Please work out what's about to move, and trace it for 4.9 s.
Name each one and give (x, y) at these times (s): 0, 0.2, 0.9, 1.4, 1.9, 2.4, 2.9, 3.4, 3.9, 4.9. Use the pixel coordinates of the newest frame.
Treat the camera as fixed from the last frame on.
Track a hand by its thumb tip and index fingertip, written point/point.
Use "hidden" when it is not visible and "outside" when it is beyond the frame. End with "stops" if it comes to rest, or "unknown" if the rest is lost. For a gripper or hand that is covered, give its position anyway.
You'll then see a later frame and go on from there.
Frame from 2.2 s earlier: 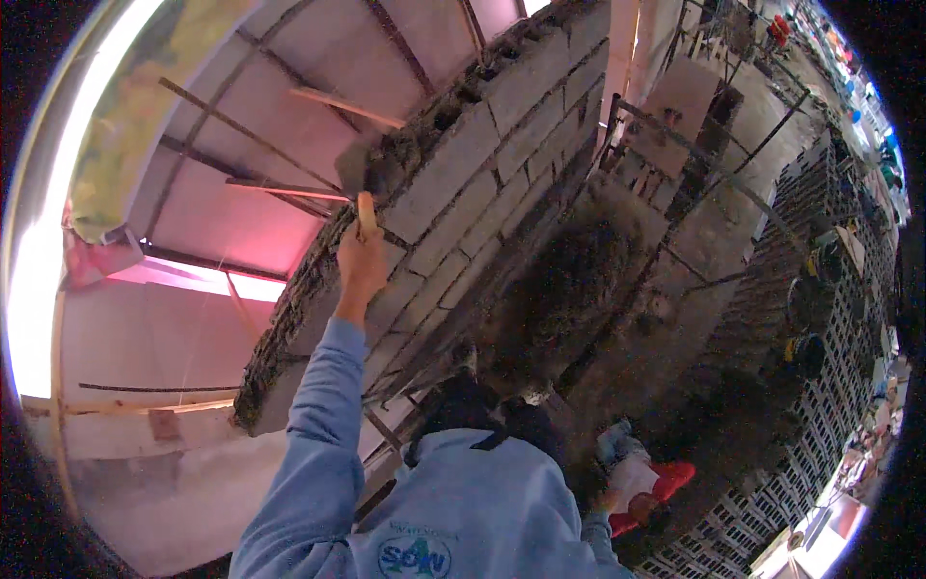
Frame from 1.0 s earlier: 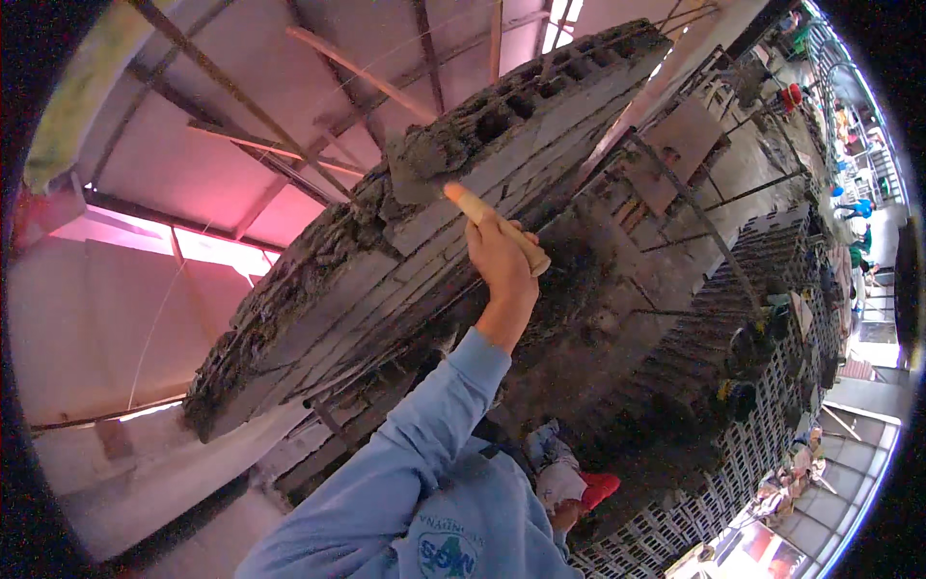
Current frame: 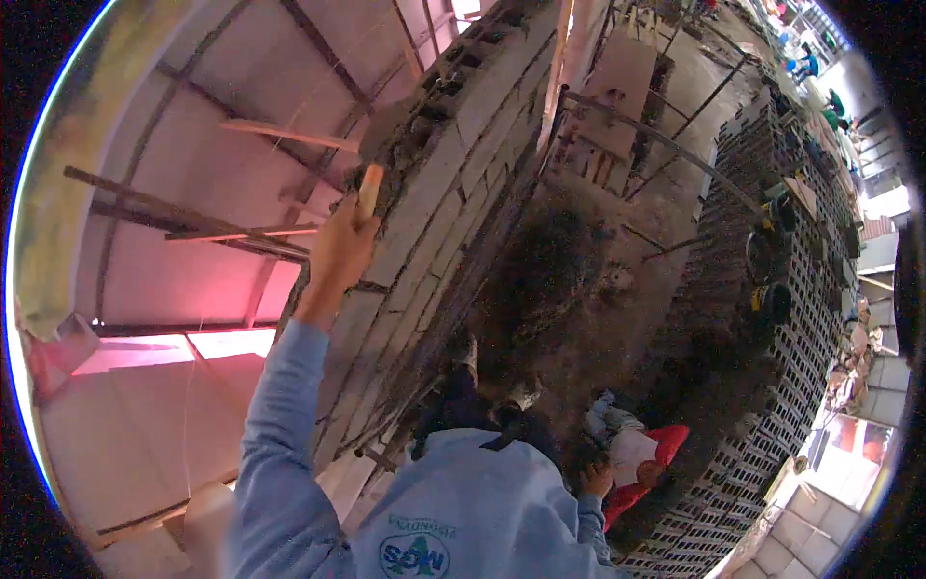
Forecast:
masonry trowel with wooden handle: (376, 162) (373, 174) (354, 199) (384, 144) (383, 219) (363, 160) (349, 206) (364, 233) (340, 223) (357, 352)
left hand: (372, 216)/(354, 198) (361, 235)/(343, 215) (368, 255)/(348, 237) (390, 195)/(374, 180) (378, 284)/(362, 259) (364, 220)/(353, 208) (371, 249)/(353, 228) (362, 290)/(345, 265) (356, 273)/(338, 257) (375, 404)/(381, 396)
right hand: (579, 468)/(590, 461) (574, 478)/(586, 469) (579, 464)/(594, 454) (592, 466)/(600, 456) (574, 463)/(585, 456) (601, 440)/(610, 432) (608, 443)/(615, 433) (628, 431)/(622, 423) (608, 441)/(617, 428) (624, 438)/(628, 430)

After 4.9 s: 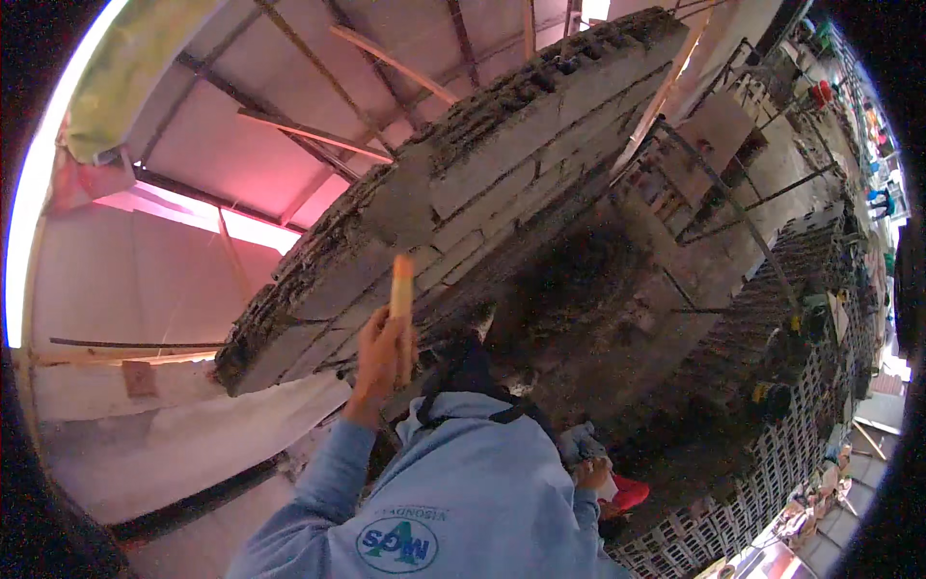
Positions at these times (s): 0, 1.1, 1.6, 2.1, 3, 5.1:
masonry trowel with wooden handle: (404, 252) (367, 184) (355, 185) (368, 176) (393, 219) (449, 104)
left hand: (399, 306)/(406, 304) (358, 228)/(373, 235) (355, 219)/(370, 223) (355, 218)/(369, 225) (386, 280)/(372, 256) (425, 134)/(412, 121)
right hand: (596, 461)/(602, 455) (590, 467)/(598, 463) (599, 456)/(610, 448) (599, 461)/(604, 452) (585, 447)/(597, 437) (542, 463)/(551, 461)

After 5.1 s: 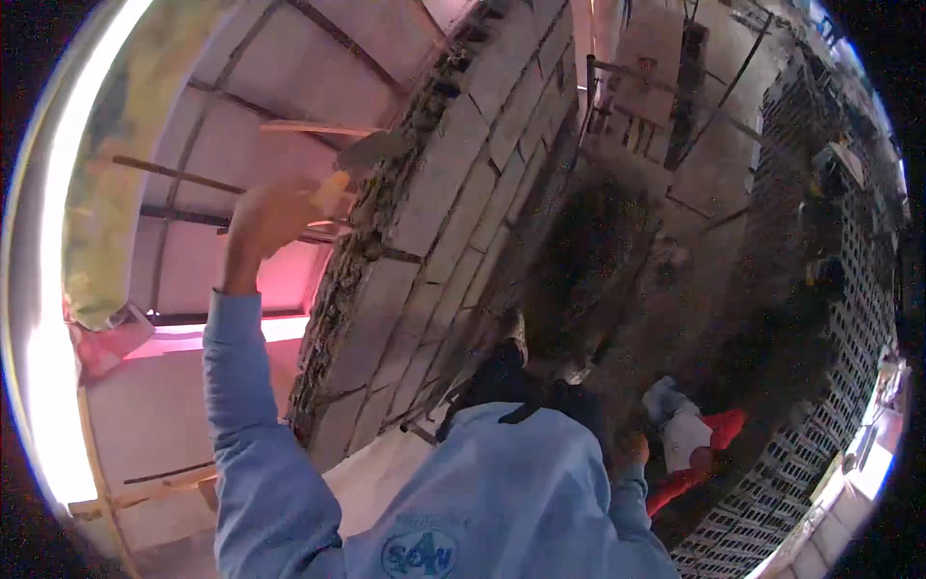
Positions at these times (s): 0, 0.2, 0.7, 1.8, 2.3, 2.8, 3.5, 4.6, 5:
masonry trowel with wooden handle: (352, 166) (356, 157) (361, 134) (326, 154) (374, 235) (366, 252) (333, 240) (475, 221) (536, 357)
left hand: (342, 203)/(330, 197) (339, 185)/(328, 178) (335, 167)/(328, 150) (320, 200)/(314, 182) (407, 269)/(384, 259) (379, 317)/(359, 293) (319, 281)/(322, 263) (466, 285)/(454, 278) (525, 360)/(524, 358)
right hand: (619, 441)/(627, 436) (625, 429)/(630, 424) (622, 428)/(622, 428) (605, 432)/(617, 422) (623, 413)/(629, 409) (654, 433)/(659, 427) (639, 403)/(644, 390) (603, 375)/(608, 368) (563, 347)/(569, 339)

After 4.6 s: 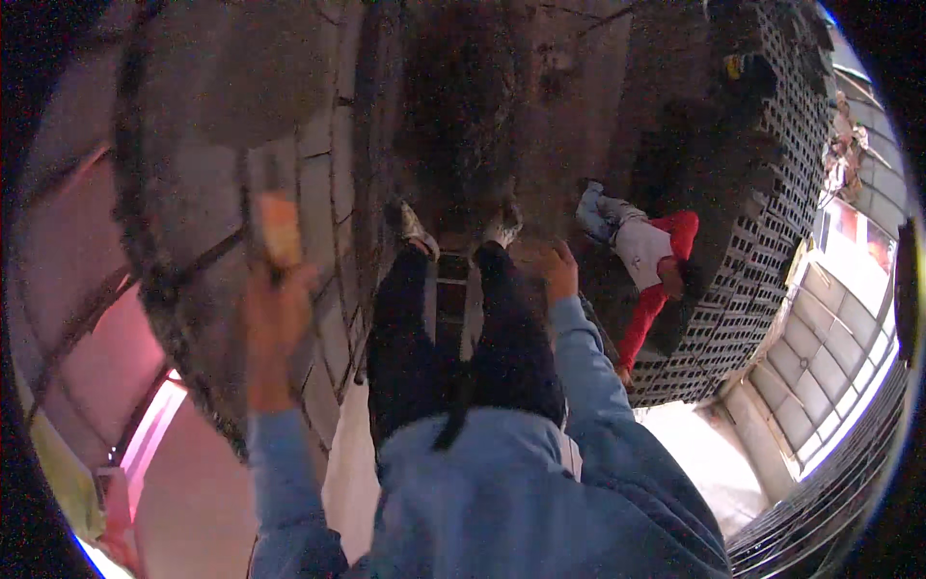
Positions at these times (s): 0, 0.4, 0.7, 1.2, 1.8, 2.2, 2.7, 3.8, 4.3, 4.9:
masonry trowel with wooden handle: (272, 162) (452, 236) (465, 146) (441, 148) (420, 151) (438, 140) (444, 139) (252, 153) (89, 107) (66, 153)
left hand: (307, 265)/(291, 254) (442, 247)/(439, 242) (459, 166)/(456, 155) (433, 171)/(427, 183) (429, 187)/(415, 189) (441, 162)/(444, 173) (446, 159)/(447, 173) (259, 261)/(276, 290) (88, 174)/(98, 185) (87, 217)/(72, 202)
right hand: (547, 248)/(547, 234) (479, 225)/(482, 210) (476, 219)/(482, 202) (467, 225)/(473, 210) (465, 224)/(469, 210) (472, 214)/(475, 200) (482, 213)/(485, 200) (392, 81)/(365, 73) (246, 9)/(255, 1) (253, 19)/(275, 15)

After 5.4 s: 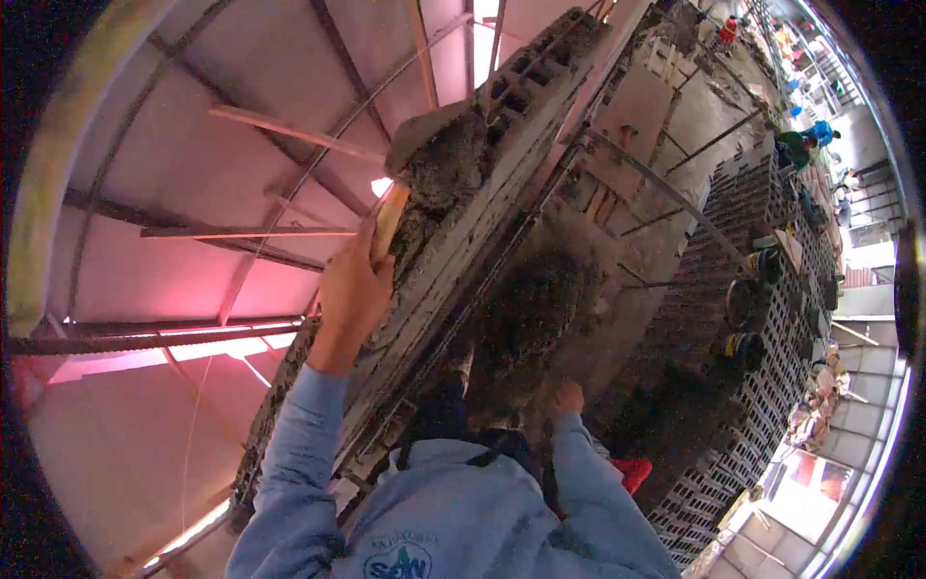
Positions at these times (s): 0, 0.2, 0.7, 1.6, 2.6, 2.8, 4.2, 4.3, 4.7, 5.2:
masonry trowel with wooden handle: (404, 179) (418, 176) (407, 195) (420, 150) (459, 178) (412, 187) (430, 216) (405, 217) (360, 270) (414, 265)
left hand: (390, 258)/(378, 225) (405, 259)/(390, 224) (391, 262)/(380, 228) (412, 234)/(393, 200) (412, 225)/(416, 200) (369, 266)/(371, 232) (379, 244)/(379, 226) (362, 249)/(357, 230) (352, 358)/(337, 331) (432, 327)/(433, 328)
right hand: (548, 392)/(557, 387) (589, 446)/(593, 442) (587, 464)/(592, 459) (571, 476)/(583, 468) (570, 473)/(577, 470) (555, 490)/(562, 490) (554, 484)/(564, 478) (553, 484)/(561, 480) (547, 493)/(552, 494) (601, 413)/(595, 406)

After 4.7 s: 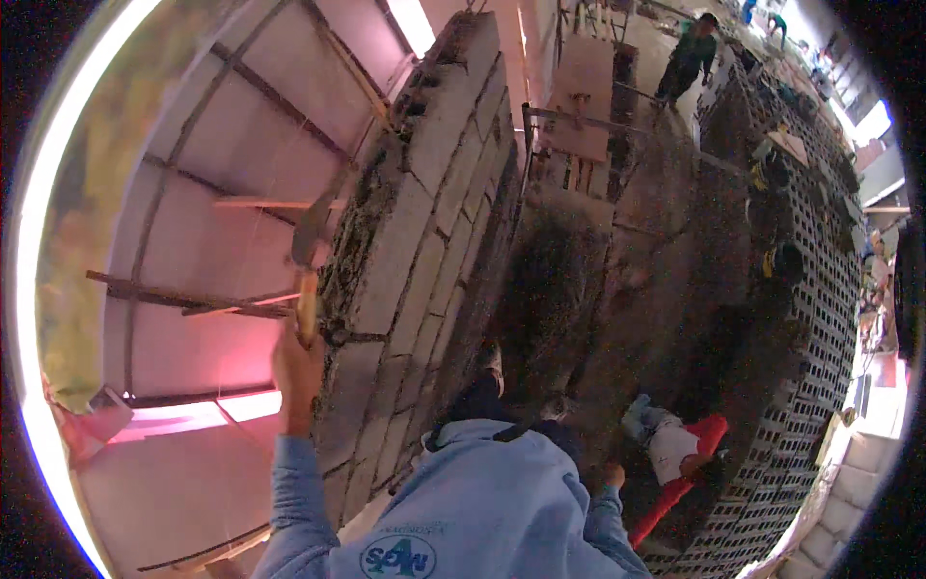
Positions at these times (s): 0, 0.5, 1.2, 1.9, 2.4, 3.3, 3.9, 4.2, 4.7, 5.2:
masonry trowel with wooden handle: (311, 263) (348, 250) (355, 157) (359, 134) (357, 121) (322, 226) (370, 178) (368, 151) (366, 133) (331, 157)
left hand: (321, 330)/(306, 313) (368, 289)/(375, 292) (363, 199)/(363, 205) (351, 179)/(347, 162) (358, 169)/(352, 154) (321, 291)/(318, 284) (390, 210)/(393, 218) (391, 180)/(392, 187) (358, 184)/(349, 160) (334, 214)/(320, 193)
right hand: (598, 465)/(605, 465) (608, 356)/(602, 353) (415, 145)/(421, 138) (432, 132)/(441, 131) (439, 129)/(443, 127) (445, 172)/(453, 162) (445, 166)/(445, 162) (438, 155)/(437, 152) (441, 148)/(446, 145) (453, 152)/(455, 146)

